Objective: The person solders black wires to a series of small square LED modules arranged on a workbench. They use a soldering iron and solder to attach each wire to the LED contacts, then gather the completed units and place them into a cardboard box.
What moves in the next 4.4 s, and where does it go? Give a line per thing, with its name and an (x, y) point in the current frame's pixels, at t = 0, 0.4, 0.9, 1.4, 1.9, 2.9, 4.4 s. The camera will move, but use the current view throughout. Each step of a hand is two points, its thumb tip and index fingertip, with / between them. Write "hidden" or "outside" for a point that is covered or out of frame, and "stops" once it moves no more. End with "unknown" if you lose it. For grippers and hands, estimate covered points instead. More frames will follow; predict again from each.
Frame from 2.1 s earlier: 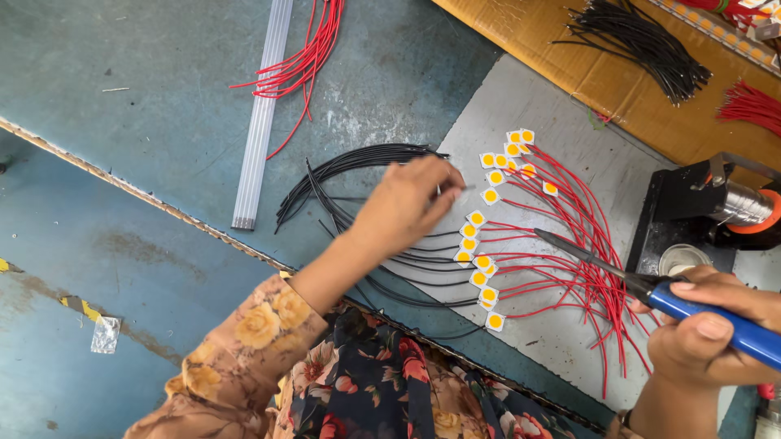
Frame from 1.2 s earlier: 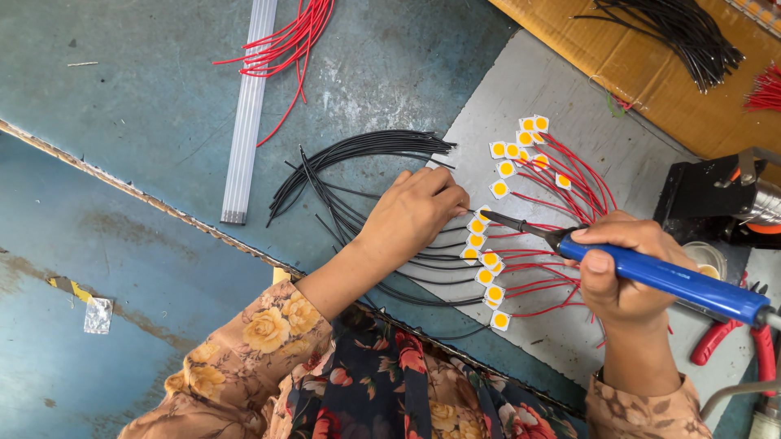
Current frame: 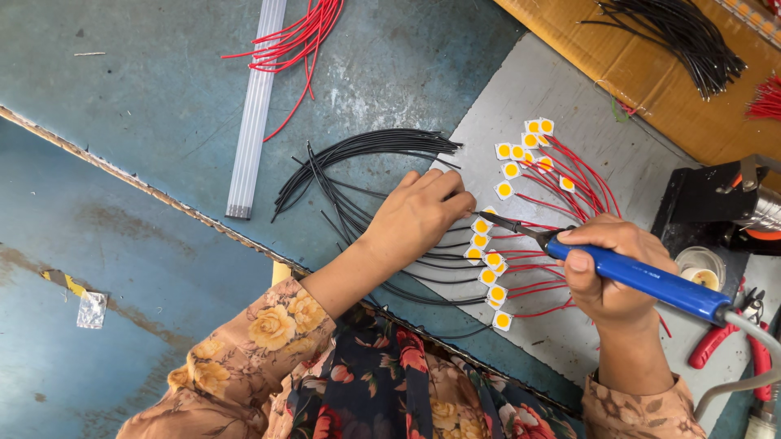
blue soldering iron: (600, 260) (606, 261) (607, 262) (648, 269) (687, 293) (592, 256) (615, 255)
right hand: (568, 257)/(575, 237) (574, 257)/(579, 236) (575, 258)/(580, 235) (644, 280)/(644, 250) (717, 304)/(703, 284) (557, 247)/(568, 233) (576, 250)/(586, 232)

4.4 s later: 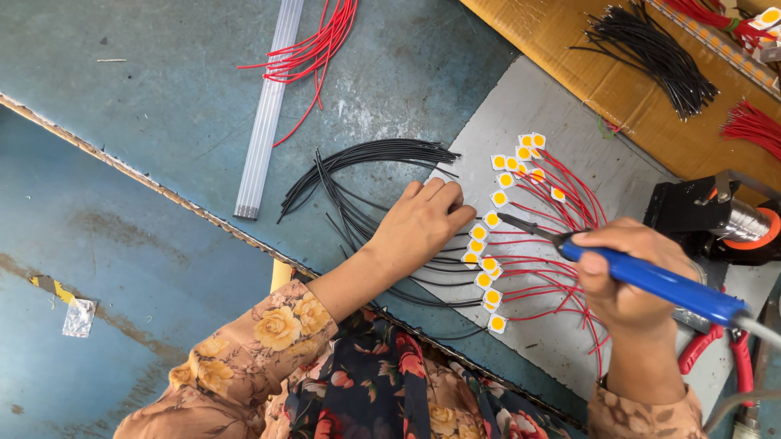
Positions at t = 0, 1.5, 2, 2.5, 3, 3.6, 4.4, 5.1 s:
blue soldering iron: (613, 262) (701, 310) (694, 304) (661, 258) (604, 240) (600, 239) stops
single black wire: (397, 211) (411, 224) (411, 224) (411, 224) (411, 224) (411, 224) (411, 224) hidden
left hand: (454, 227)/(466, 217) (454, 137)/(449, 129) (459, 199)/(470, 193) (469, 195)/(469, 193) (469, 196)/(469, 194) (468, 196)/(467, 195) (462, 196)/(468, 193) (460, 197)/(472, 185)
right hand: (576, 256)/(585, 241) (732, 324)/(710, 300) (726, 325)/(700, 299) (651, 261)/(647, 241) (573, 227)/(582, 218) (570, 229)/(577, 216) stops

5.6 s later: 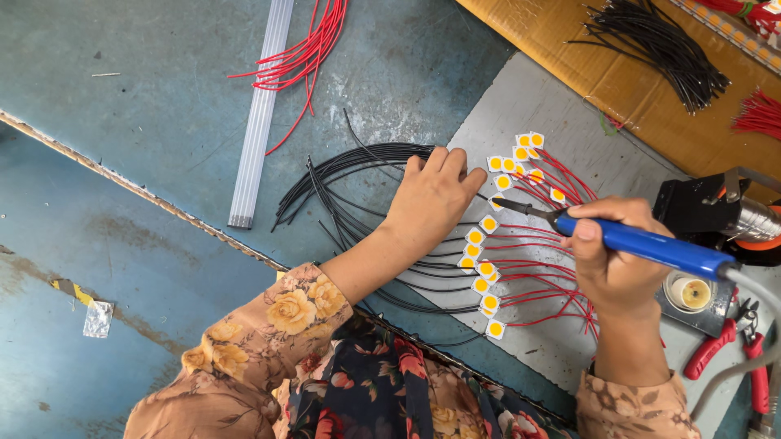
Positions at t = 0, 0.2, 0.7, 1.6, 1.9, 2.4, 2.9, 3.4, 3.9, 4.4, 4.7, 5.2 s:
blue soldering iron: (605, 234) (605, 235) (592, 232) (695, 290) (711, 301) (720, 310) (776, 348) (771, 358) (765, 356) (775, 344) (770, 333) outside
LED module with red lead: (497, 202) (497, 202) (497, 202) (497, 202) (494, 217) (506, 248) stops
LED module with red lead: hidden hidden hidden hidden hidden hidden hidden (491, 230) (505, 213) (505, 213) (510, 207) (495, 213)
LED module with red lead: hidden hidden hidden hidden hidden hidden hidden (476, 217) (478, 201) (502, 192) (492, 186) (492, 186)
left hand: (462, 192)/(473, 179) (462, 192)/(472, 179) (462, 192)/(473, 179) (476, 200)/(491, 186) (470, 219)/(488, 205) (450, 268)/(484, 235) (510, 192)/(521, 182) (473, 220)/(481, 205) (475, 212)/(479, 191) (502, 200)/(494, 181) (477, 206)/(486, 194) (515, 189)/(525, 181)
right hand: (582, 224)/(586, 214) (579, 222)/(585, 214) (561, 219)/(571, 211) (724, 311)/(699, 284) (751, 317)/(718, 294) (757, 331)/(723, 304) outside/(777, 342) outside/(771, 366) outside/(769, 357) outside/(772, 342) outside/(776, 339) outside

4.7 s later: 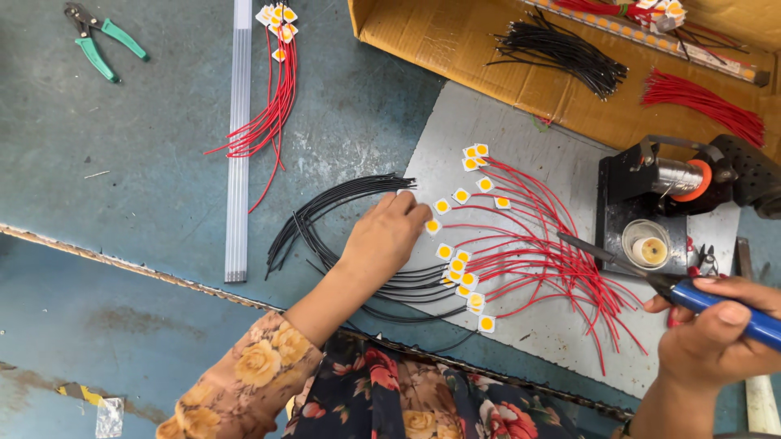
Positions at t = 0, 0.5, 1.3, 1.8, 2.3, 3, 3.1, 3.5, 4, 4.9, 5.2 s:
blue soldering iron: (696, 298) (705, 321) (709, 317) (696, 291) (709, 303) (677, 299) (645, 302) (539, 307) (517, 302) (505, 302) (499, 305)
bundle of black wires: (327, 198) (327, 198) (327, 198) (317, 195) (318, 180) (316, 189) stops
LED module with red lead: (432, 226) (427, 233) (420, 241) stops
single black wire: hidden hidden hidden hidden hidden (304, 220) (330, 269) (334, 281) stops
left hand: (418, 229)/(423, 216) (454, 206)/(461, 197) (427, 192)/(425, 176) (364, 190)/(354, 176) (364, 170)/(357, 160) (407, 256)/(410, 247) (402, 268)/(403, 260) (406, 272)/(402, 267) (406, 278)/(404, 270) (407, 278)/(401, 271) (407, 277)/(399, 275)
right hand: (743, 318)/(708, 303) (746, 343)/(711, 317) (752, 344)/(707, 310) (737, 320)/(701, 301) (752, 315)/(713, 307) (713, 305)/(674, 290) (678, 313)/(652, 290) (511, 303)/(518, 281) (484, 300)/(497, 278) (473, 306)/(487, 283) (465, 303)/(478, 284)

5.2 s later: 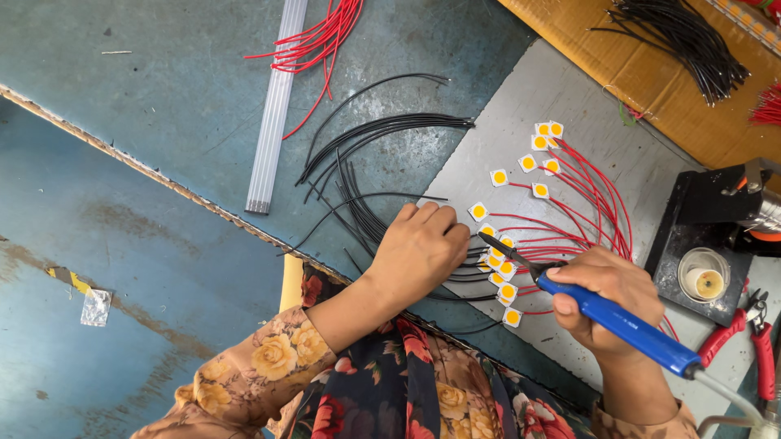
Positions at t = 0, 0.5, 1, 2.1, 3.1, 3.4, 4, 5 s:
blue soldering iron: (586, 301) (589, 305) (574, 305) (661, 313) (639, 279) (609, 257) (589, 252) (582, 252)
single black wire: (383, 229) (381, 240) (381, 245) (406, 250) hidden hidden hidden hidden
single black wire: (355, 198) (355, 198) (355, 198) (355, 198) (378, 220) (372, 212) stops
left hand: (464, 245)/(456, 241) (461, 244)/(452, 241) (459, 247)/(452, 241) (428, 209)/(414, 190) (459, 213)/(455, 201) (457, 214)/(452, 203) (455, 217)/(453, 204) (449, 214)/(451, 200)
right hand: (548, 292)/(559, 272) (549, 290)/(560, 269) (533, 290)/(546, 268) (649, 322)/(655, 283) (622, 286)/(622, 250) (582, 251)/(586, 230) (554, 249)/(563, 229) (547, 247)/(557, 230)

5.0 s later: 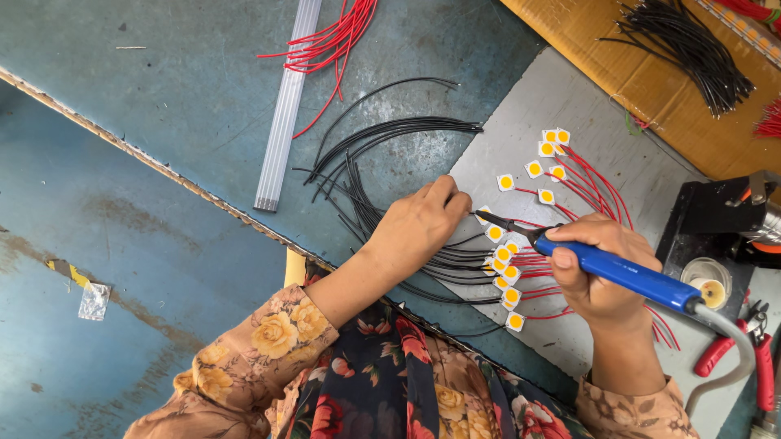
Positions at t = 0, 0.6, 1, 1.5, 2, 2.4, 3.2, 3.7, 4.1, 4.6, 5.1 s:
blue soldering iron: (586, 259) (581, 260) (582, 259) (589, 262) (607, 263) (686, 298) (741, 306) (729, 277) (706, 277) (611, 245) (604, 245)
LED module with red lead: (484, 215) (484, 215) (484, 215) (484, 215) (484, 215) (485, 232) stops
LED module with red lead: (505, 182) (505, 182) (505, 182) (505, 182) (505, 182) (505, 182) (505, 182) (505, 182) (501, 200) stops
single black wire: (382, 211) (381, 209) (382, 209) (381, 208) (381, 208) (388, 224) (408, 231) stops
single black wire: hidden hidden hidden hidden hidden hidden hidden (421, 162) (398, 172) stops
left hand: (454, 218)/(456, 204) (449, 218)/(457, 203) (451, 218)/(458, 204) (451, 218)/(457, 204) (451, 218)/(458, 203) (461, 232)/(460, 223) (474, 111)/(480, 107) (495, 176)/(499, 173) (474, 190)/(479, 186) (476, 197)/(475, 190) (477, 198)/(476, 190)
right hand: (552, 252)/(561, 236) (547, 251)/(557, 238) (547, 248)/(559, 236) (552, 249)/(562, 235) (575, 256)/(584, 240) (686, 300)/(683, 275) (779, 326)/(743, 298) (764, 303)/(734, 271) (718, 283)/(703, 253) (584, 232)/(592, 218) (575, 233)/(583, 221)

